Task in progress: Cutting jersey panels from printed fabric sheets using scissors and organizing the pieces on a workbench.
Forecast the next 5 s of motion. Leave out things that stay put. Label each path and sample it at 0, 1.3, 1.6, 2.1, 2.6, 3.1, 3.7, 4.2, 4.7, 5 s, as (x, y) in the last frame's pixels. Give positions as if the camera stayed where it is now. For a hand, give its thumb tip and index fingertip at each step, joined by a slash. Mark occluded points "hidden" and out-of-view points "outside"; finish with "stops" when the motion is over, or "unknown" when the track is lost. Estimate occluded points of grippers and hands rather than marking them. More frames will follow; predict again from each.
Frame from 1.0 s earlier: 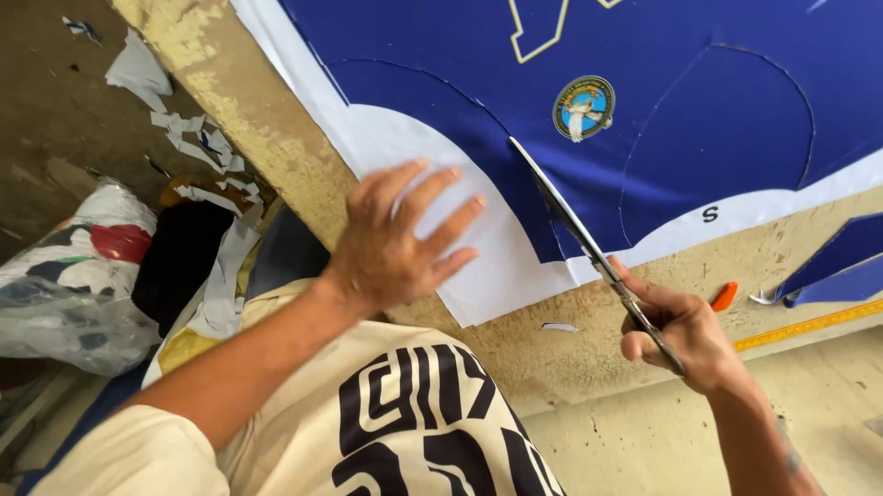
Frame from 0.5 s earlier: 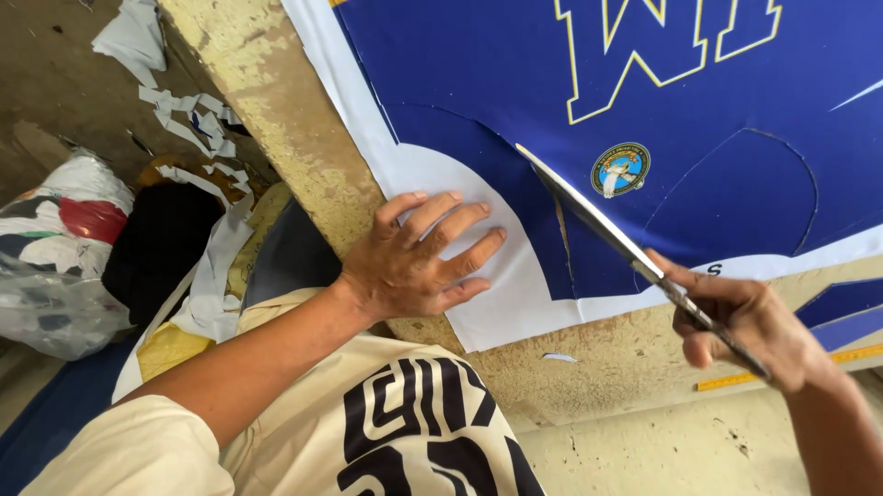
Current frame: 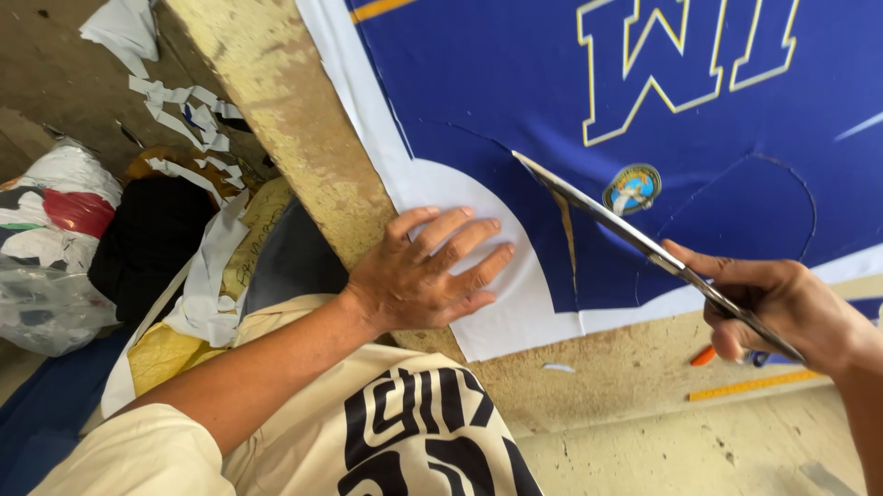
large metal scissors: (660, 258) (660, 137) (590, 243) (440, 229) (437, 220) (406, 127) outside outside outside outside
left hand: (500, 290)/(506, 253) (498, 274)/(504, 245) (421, 201)/(427, 181) (389, 120)/outside (399, 120)/outside (382, 114)/outside outside outside unknown
right hand: (710, 329)/(667, 250) (750, 103)/(676, 116) (638, 364)/(621, 234) (415, 329)/(460, 241) (407, 318)/(462, 239) (368, 256)/(437, 154) (300, 131)/(380, 16) outside outside outside

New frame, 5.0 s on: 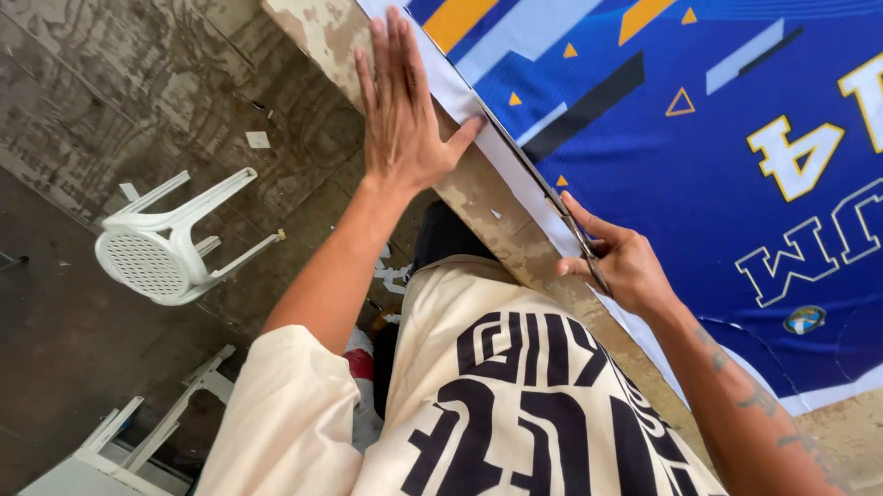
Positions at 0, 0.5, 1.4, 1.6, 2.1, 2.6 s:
large metal scissors: (549, 196) (509, 139) (449, 66) (430, 37) (354, 130) (337, 86)
left hand: (491, 112)/(406, 32) (486, 114)/(397, 23) (481, 123)/(398, 23) (456, 103)/(398, 11) outside outside
right hand: (555, 262)/(565, 197) (512, 214)/(532, 145) (441, 127)/(469, 65) (426, 115)/(446, 53) (308, 203)/(362, 154) (309, 127)/(335, 108)

